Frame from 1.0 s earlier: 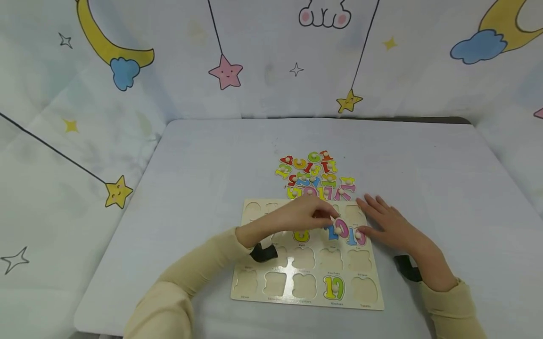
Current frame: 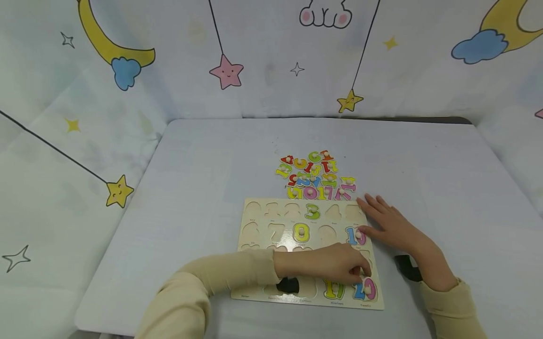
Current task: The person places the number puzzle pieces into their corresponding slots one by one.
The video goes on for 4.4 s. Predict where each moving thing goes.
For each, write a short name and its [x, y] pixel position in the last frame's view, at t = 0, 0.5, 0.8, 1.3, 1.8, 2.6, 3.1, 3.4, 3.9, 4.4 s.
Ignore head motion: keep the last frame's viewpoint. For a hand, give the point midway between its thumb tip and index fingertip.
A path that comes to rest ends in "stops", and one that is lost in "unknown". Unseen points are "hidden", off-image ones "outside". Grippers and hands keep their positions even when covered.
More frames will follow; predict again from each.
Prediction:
left hand: [369, 281] [368, 288] [362, 290] [359, 295] [351, 266] [300, 189] [298, 192] stops

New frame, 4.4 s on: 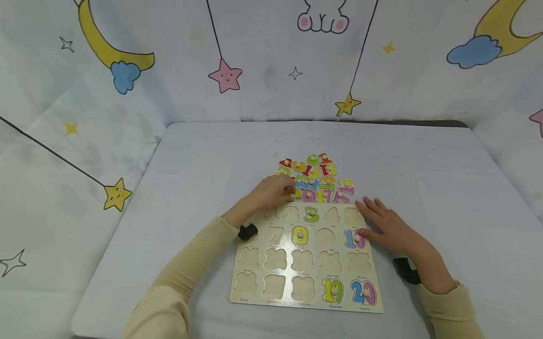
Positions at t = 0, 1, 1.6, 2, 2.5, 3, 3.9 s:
yellow number 5 piece: [297, 195] [295, 194] [323, 196] [345, 215] [352, 217] stops
left hand: [295, 197] [295, 197] [330, 196] [352, 213] [358, 215] stops

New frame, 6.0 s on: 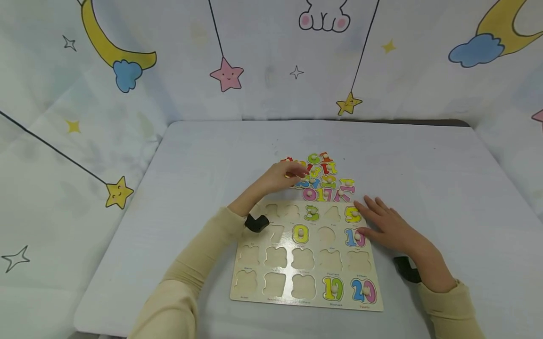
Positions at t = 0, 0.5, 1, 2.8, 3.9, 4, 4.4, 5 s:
pink number 0 piece: [310, 194] [310, 194] [311, 196] [315, 193] [278, 186] [269, 189] [267, 213] [267, 214]
left hand: [306, 177] [314, 188] [315, 191] [319, 193] [282, 186] [273, 190] [257, 202] [270, 211]

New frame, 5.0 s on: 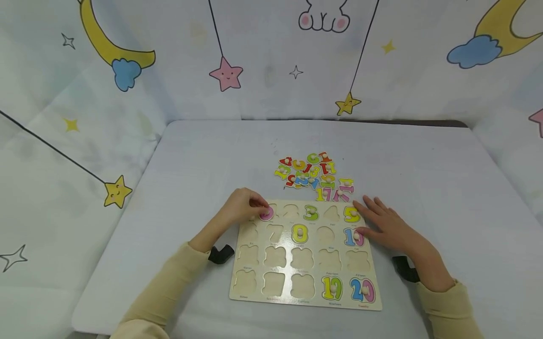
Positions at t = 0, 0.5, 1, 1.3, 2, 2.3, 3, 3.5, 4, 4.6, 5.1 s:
pink number 0 piece: [266, 214] [258, 209] [252, 209] stops
left hand: [269, 211] [263, 209] [256, 209] [256, 210] [255, 210] [256, 208] [300, 176] [330, 185] [332, 192] stops

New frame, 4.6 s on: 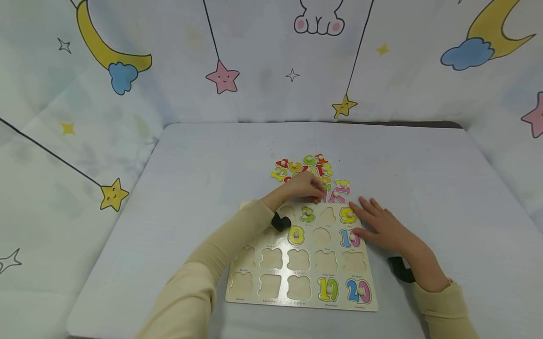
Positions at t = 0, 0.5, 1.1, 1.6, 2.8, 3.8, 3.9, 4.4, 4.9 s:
yellow and pink number 17 piece: [322, 196] [321, 196] [303, 196] [284, 228] [277, 277] [272, 283] stops
left hand: [327, 196] [326, 194] [309, 196] [289, 230] [281, 282] [273, 285] stops

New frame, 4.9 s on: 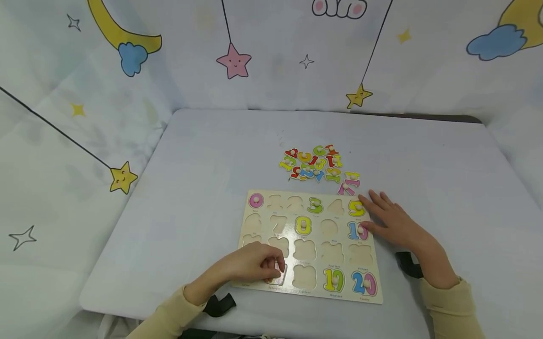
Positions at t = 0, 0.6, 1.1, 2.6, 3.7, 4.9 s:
blue and red number 15 piece: [299, 173] [299, 173] [299, 173] [301, 179] stops
left hand: [281, 276] [264, 224] [293, 168] [311, 175] [309, 182] [305, 179]

